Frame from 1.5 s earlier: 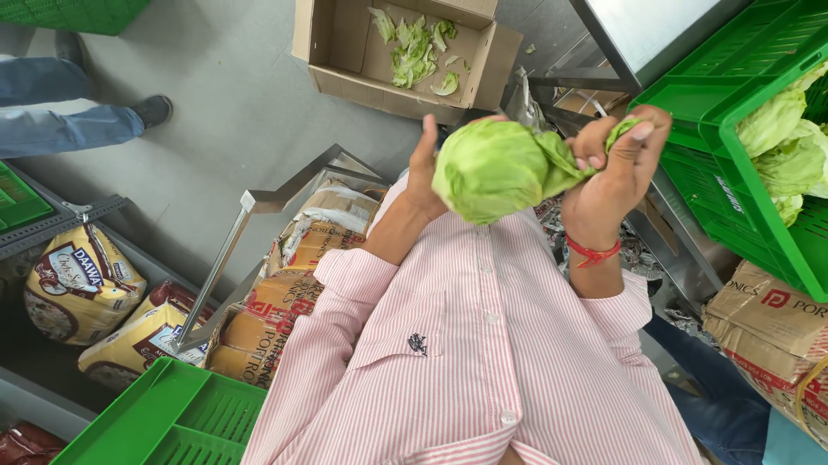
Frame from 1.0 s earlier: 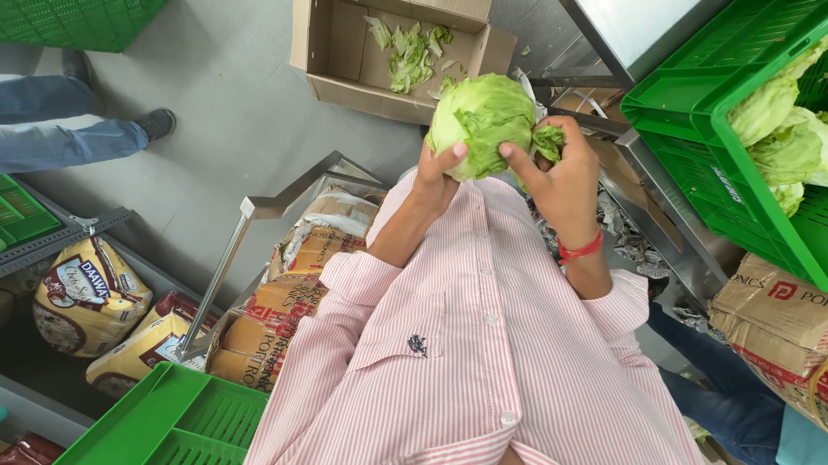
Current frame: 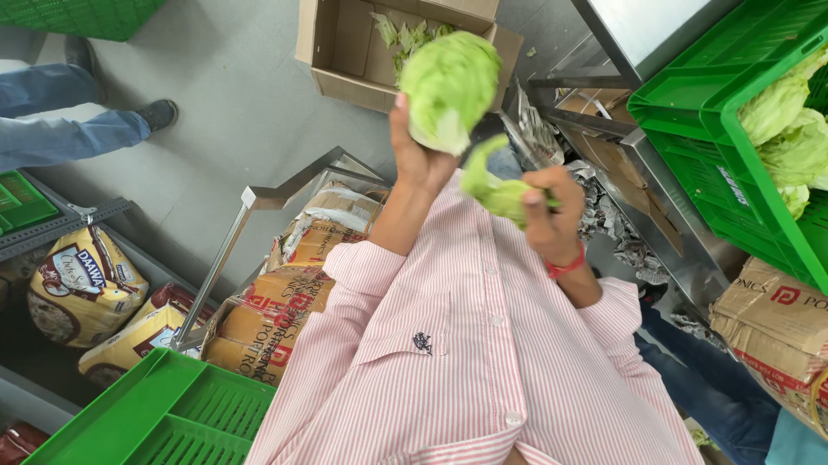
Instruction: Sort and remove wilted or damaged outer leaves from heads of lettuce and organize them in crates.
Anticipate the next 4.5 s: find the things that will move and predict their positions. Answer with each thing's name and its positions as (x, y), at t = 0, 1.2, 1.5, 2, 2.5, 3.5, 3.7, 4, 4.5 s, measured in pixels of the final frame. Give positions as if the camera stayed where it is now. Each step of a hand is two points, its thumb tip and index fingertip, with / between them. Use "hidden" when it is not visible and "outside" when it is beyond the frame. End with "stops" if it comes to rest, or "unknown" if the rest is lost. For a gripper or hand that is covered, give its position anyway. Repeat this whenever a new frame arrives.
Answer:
pale green lettuce head with brown stem: (449, 88) (415, 85) (513, 118) (572, 129) (656, 145) outside outside outside outside
left hand: (396, 96)/(434, 69) (400, 119)/(386, 74) (518, 176)/(486, 90) (532, 175)/(534, 137) (558, 151)/(561, 128) (629, 90)/(626, 65) (671, 94)/(674, 67) (692, 56)/(694, 35) outside
right hand: (530, 194)/(529, 189) (530, 110)/(521, 103) (556, 133)/(529, 98) (615, 151)/(589, 110) (712, 183)/(694, 126) outside outside outside outside

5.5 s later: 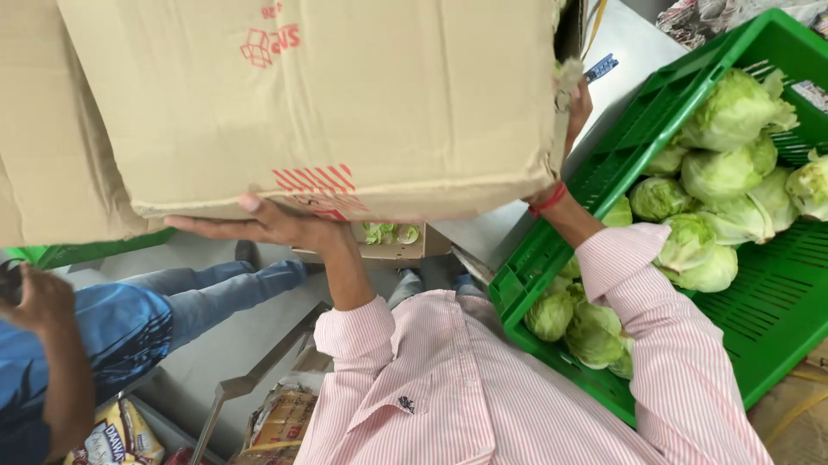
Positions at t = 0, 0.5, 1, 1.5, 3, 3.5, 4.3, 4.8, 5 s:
pale green lettuce head with brown stem: (684, 242) (684, 242) (684, 242) (684, 242) (684, 242) (684, 242) (711, 194) (767, 236) (682, 297)
large printed cardboard box of lettuce: (330, 110) (306, 103) (275, 111) (315, 95) (388, 198) (367, 198) (364, 237) stops
left hand: (237, 204)/(170, 217) (172, 191)/(117, 184) (95, 102)/(67, 79) (69, 113)/(62, 75) (312, 259)/(275, 205) (331, 196)/(261, 181) (484, 326)/(481, 311) (469, 298)/(454, 273) (529, 325)/(519, 278)
right hand: (496, 159)/(570, 91) (445, 166)/(512, 111) (363, 196)/(423, 149) (360, 218)/(417, 171) (489, 271)/(473, 265) (588, 310)/(586, 302) (679, 202)/(751, 191) (729, 262)/(813, 240) (660, 340)/(726, 286)

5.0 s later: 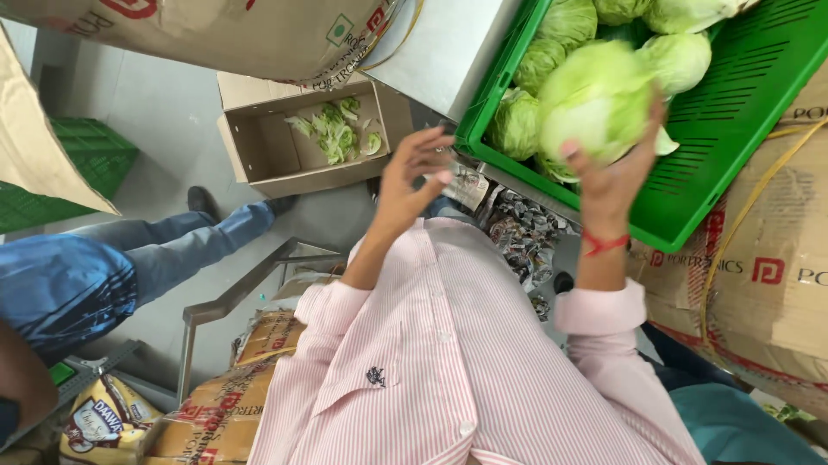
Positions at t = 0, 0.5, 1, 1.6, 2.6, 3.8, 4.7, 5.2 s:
pale green lettuce head with brown stem: (596, 103) (385, 172) (381, 173) (321, 186) (420, 201) (387, 213) stops
left hand: (447, 173)/(433, 126) (375, 191)/(381, 144) (347, 178)/(386, 155) (358, 205)/(277, 169) (392, 270)/(360, 167) (399, 250)/(388, 202) (396, 241)/(387, 209) (393, 243)/(394, 211)
right hand: (571, 150)/(643, 84) (417, 202)/(425, 175) (401, 224)/(411, 220) (406, 194)/(408, 182) (477, 187)/(414, 166) (415, 231)/(413, 215) (491, 192)/(487, 184) (428, 226)/(402, 229)

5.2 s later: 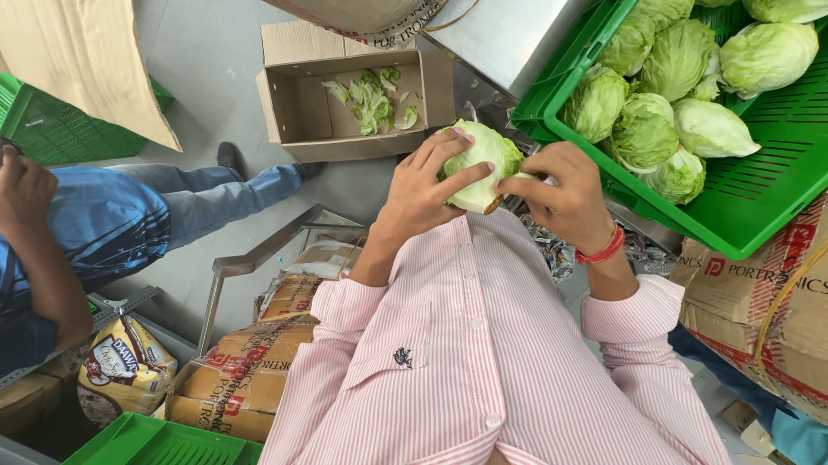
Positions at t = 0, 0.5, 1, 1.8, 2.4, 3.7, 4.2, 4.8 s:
pale green lettuce head with brown stem: (480, 165) (463, 142) (461, 140) (467, 155) (393, 148) (490, 147) outside (770, 158)
left hand: (474, 204)/(489, 167) (476, 176)/(483, 135) (472, 168)/(478, 133) (479, 189)/(480, 139) (408, 162)/(380, 130) (431, 158)/(444, 126) (452, 141)/(468, 132) (454, 128)/(469, 126)
right hand: (520, 187)/(499, 185) (491, 188)/(486, 188) (477, 170)/(492, 155) (582, 174)/(562, 179) (514, 181)/(505, 176) (471, 186)/(487, 125) (733, 132)/(790, 106) (713, 159)/(729, 149)

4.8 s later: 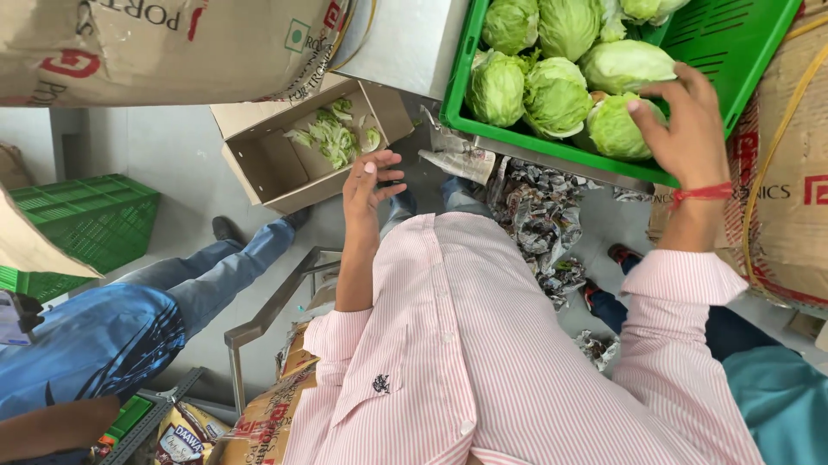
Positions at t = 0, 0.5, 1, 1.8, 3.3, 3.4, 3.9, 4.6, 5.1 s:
pale green lettuce head with brown stem: (625, 127) (613, 146) (600, 166) stops
small round lettuce head: (511, 23) (511, 23) outside (429, 191) (421, 191) (424, 194) (419, 195) (413, 186) (341, 193)
left hand: (369, 165)/(389, 155) (343, 192)/(372, 182) (368, 187)/(385, 178) (415, 218)/(416, 145) (452, 237)/(401, 162) (452, 236)/(405, 164) (435, 229)/(394, 170) (370, 197)/(401, 167) (353, 218)/(289, 201)
right hand: (633, 110)/(647, 94) (519, 56)/(497, 6) (549, 17)/outside (453, 204)/(456, 181) (443, 212)/(426, 211) (440, 209)/(432, 209) (464, 161)/(465, 154) (453, 195)/(459, 204) (388, 211)/(382, 199)

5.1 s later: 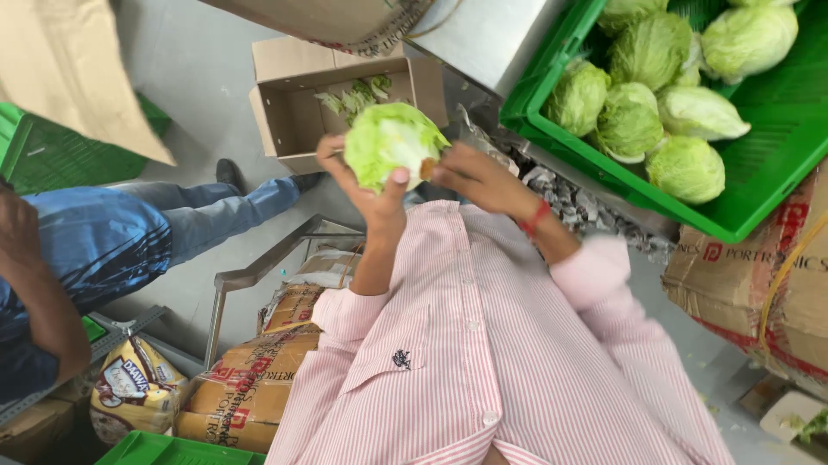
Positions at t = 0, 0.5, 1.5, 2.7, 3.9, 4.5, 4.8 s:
small round lettuce head: (392, 147) (487, 175) (610, 36) stops
large leafy lettuce head: (649, 50) (649, 50) (665, 28) (617, 129) (488, 173) (486, 182) (482, 184)
left hand: (412, 168)/(348, 137) (514, 209)/(469, 146) (556, 193)/(555, 142) (546, 158)/(547, 131) (490, 205)/(481, 175) (487, 213)/(445, 194) (493, 216)/(466, 206)
right hand: (439, 175)/(432, 163) (526, 173)/(489, 124) (648, 11)/outside (707, 135)/(635, 65) (487, 216)/(521, 158) (535, 191)/(528, 157) (530, 191)/(512, 135)

